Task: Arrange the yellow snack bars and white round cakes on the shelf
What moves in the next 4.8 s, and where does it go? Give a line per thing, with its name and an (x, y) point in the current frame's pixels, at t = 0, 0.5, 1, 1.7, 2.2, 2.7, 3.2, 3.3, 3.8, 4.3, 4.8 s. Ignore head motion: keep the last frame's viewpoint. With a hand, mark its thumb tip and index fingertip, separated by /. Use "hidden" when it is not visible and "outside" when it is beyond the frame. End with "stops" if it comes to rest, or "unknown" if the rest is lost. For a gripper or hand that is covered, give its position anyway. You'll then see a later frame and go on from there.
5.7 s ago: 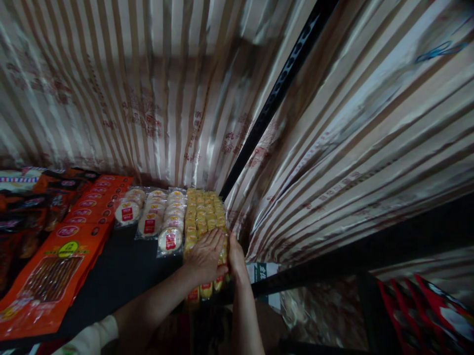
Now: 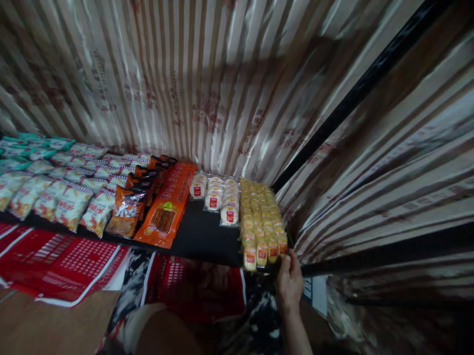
right hand: (287, 258)/(290, 251) (286, 257)/(286, 251) (288, 257)/(288, 250) (270, 251)/(292, 247) (261, 253)/(289, 245) (263, 253)/(288, 244) (274, 263)/(284, 254) (274, 265)/(278, 257) (277, 261)/(286, 252) (266, 258)/(278, 245) (246, 255)/(262, 240)

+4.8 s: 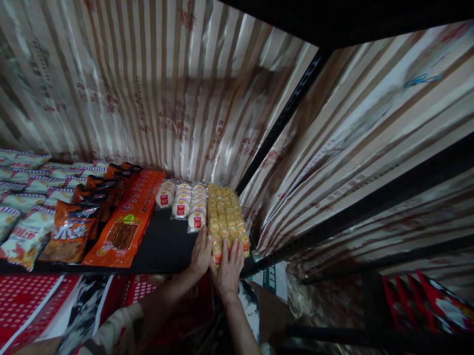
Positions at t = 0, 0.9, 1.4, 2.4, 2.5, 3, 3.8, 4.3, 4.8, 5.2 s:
left hand: (207, 239)/(207, 228) (211, 239)/(209, 226) (206, 282)/(215, 275) (207, 276)/(216, 263) (207, 275)/(217, 262) (209, 277)/(218, 263) (211, 279)/(219, 267) (203, 278)/(210, 266) (184, 250)/(192, 240) (185, 234)/(188, 225)
right hand: (211, 257)/(225, 241) (214, 254)/(230, 240) (230, 271)/(234, 261) (222, 274)/(218, 266) (222, 275)/(220, 265) (223, 274)/(223, 261) (230, 268)/(234, 254) (220, 273)/(222, 257) (196, 256)/(197, 241) (194, 245)/(196, 232)

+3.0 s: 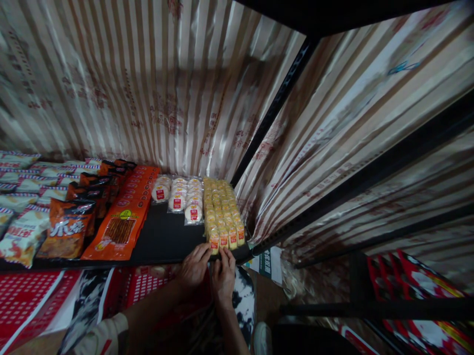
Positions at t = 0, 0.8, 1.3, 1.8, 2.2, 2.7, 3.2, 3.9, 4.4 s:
left hand: (207, 264)/(214, 251) (208, 265)/(216, 254) (201, 264)/(208, 253) (182, 241)/(189, 231) (183, 226)/(185, 218) (184, 221)/(189, 214) (184, 222)/(189, 215) (180, 226)/(186, 220) (171, 221)/(175, 214)
right hand: (220, 260)/(219, 248) (226, 255)/(230, 241) (217, 259)/(218, 245) (194, 246)/(195, 232) (192, 235)/(193, 223) (192, 229)/(192, 217) (191, 228)/(191, 218) (188, 230)/(187, 219) (179, 228)/(177, 217)

